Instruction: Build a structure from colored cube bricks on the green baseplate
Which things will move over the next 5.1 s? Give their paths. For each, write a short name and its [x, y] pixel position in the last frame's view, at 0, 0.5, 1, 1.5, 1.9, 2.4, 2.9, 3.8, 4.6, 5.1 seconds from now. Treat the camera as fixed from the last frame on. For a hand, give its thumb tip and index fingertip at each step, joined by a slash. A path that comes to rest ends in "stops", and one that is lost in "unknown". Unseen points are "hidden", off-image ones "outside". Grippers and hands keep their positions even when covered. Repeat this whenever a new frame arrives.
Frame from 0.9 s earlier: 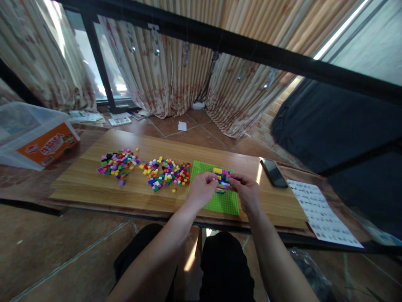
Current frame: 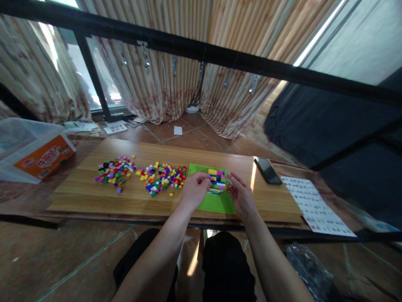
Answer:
small red brick: hidden hidden hidden hidden [183, 177] [188, 175] [219, 167] [227, 181] stops
left hand: [210, 181]/[211, 178] [146, 162]/[148, 162] [144, 162]/[144, 162] [155, 163]/[155, 163] [172, 169]/[171, 169] [187, 178]/[189, 179] [194, 179]/[193, 180] [207, 178]/[206, 177] stops
right hand: [231, 179]/[232, 175] [187, 195]/[183, 193] [182, 188]/[178, 182] [178, 185]/[176, 181] [182, 177]/[181, 176] [189, 177]/[187, 175] [220, 168]/[219, 169] [229, 180]/[227, 180] [226, 182]/[224, 180] [225, 180]/[225, 180]

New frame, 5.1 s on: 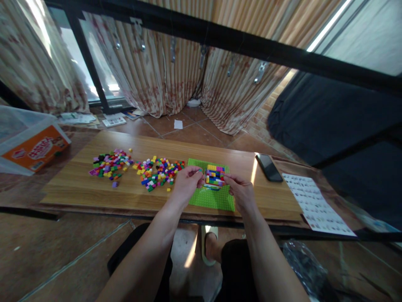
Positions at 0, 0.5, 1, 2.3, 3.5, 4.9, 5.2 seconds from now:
left hand: [203, 173]/[202, 172] [204, 172]/[203, 172] [203, 172]/[202, 172] [207, 179]/[208, 177] [212, 178]/[214, 177] [178, 172]/[181, 174] [167, 176]/[172, 176]
right hand: [225, 176]/[225, 176] [223, 178]/[224, 177] [222, 178]/[224, 178] [234, 174]/[235, 174] [232, 174]/[229, 173] unknown

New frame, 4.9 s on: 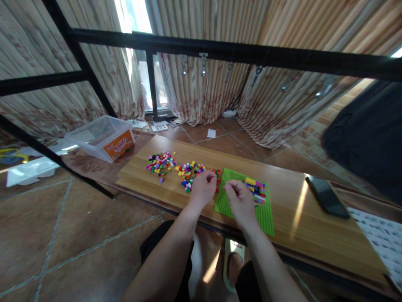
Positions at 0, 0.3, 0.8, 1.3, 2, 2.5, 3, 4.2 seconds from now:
left hand: [216, 179]/[219, 181] [204, 180]/[208, 181] [190, 173]/[193, 170] [176, 170]/[177, 167] [209, 179]/[212, 176] [218, 181]/[216, 186] [211, 178]/[211, 180] [221, 181]/[221, 182]

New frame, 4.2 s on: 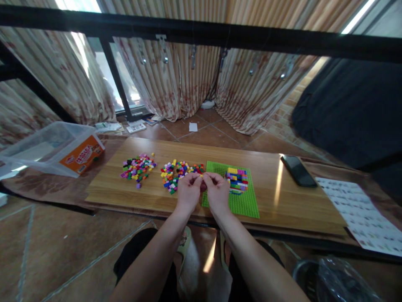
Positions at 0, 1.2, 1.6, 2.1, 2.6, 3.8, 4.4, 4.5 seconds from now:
small yellow brick: [202, 175] hidden hidden hidden hidden hidden [240, 191] [242, 192]
left hand: [204, 177]/[204, 178] [225, 181]/[224, 182] [226, 180]/[225, 183] [227, 181]/[226, 184] [228, 181]/[227, 185] [230, 180]/[228, 185] [239, 190]/[245, 188] [240, 191]/[244, 188]
right hand: [205, 175]/[203, 176] [250, 183]/[251, 182] [247, 183]/[247, 184] [248, 184]/[246, 184] [248, 184]/[243, 184] [263, 187]/[255, 176] [244, 195]/[240, 188] [244, 196]/[239, 190]

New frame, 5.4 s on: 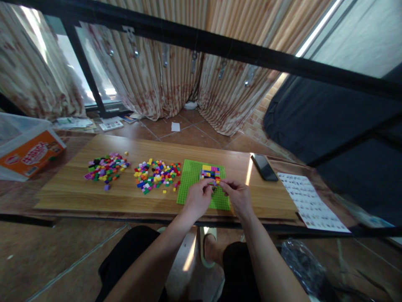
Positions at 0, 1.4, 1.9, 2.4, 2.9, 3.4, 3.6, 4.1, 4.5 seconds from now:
left hand: [210, 187]/[216, 181] [212, 193]/[216, 181] [212, 193]/[216, 179] [209, 194]/[214, 180] [200, 189]/[202, 173] [156, 188]/[164, 186] [159, 194]/[165, 191] [140, 180]/[143, 176] [144, 175]/[147, 175]
right hand: [220, 182]/[221, 183] [217, 180]/[220, 181] [223, 176]/[221, 182] [220, 178]/[218, 179] [231, 174]/[227, 179] [225, 183]/[227, 171] [217, 186]/[222, 166] [205, 186]/[215, 166] [210, 192]/[215, 169]

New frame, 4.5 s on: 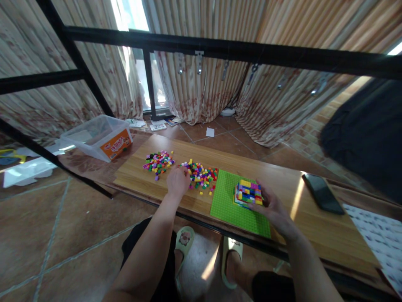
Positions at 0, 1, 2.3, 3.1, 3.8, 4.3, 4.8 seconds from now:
small yellow brick: hidden [259, 192] [279, 189] hidden hidden hidden [273, 187]
left hand: [186, 173]/[187, 173] [262, 196]/[258, 194] [254, 188]/[255, 188] [252, 187]/[258, 187] [254, 189]/[257, 191] [256, 188]/[255, 195] [251, 187]/[255, 183]
right hand: [248, 203]/[256, 181] [257, 196]/[255, 192] [284, 189]/[282, 187] [271, 188]/[269, 186] [266, 188]/[264, 186] [266, 188]/[263, 187] [274, 189]/[273, 185]

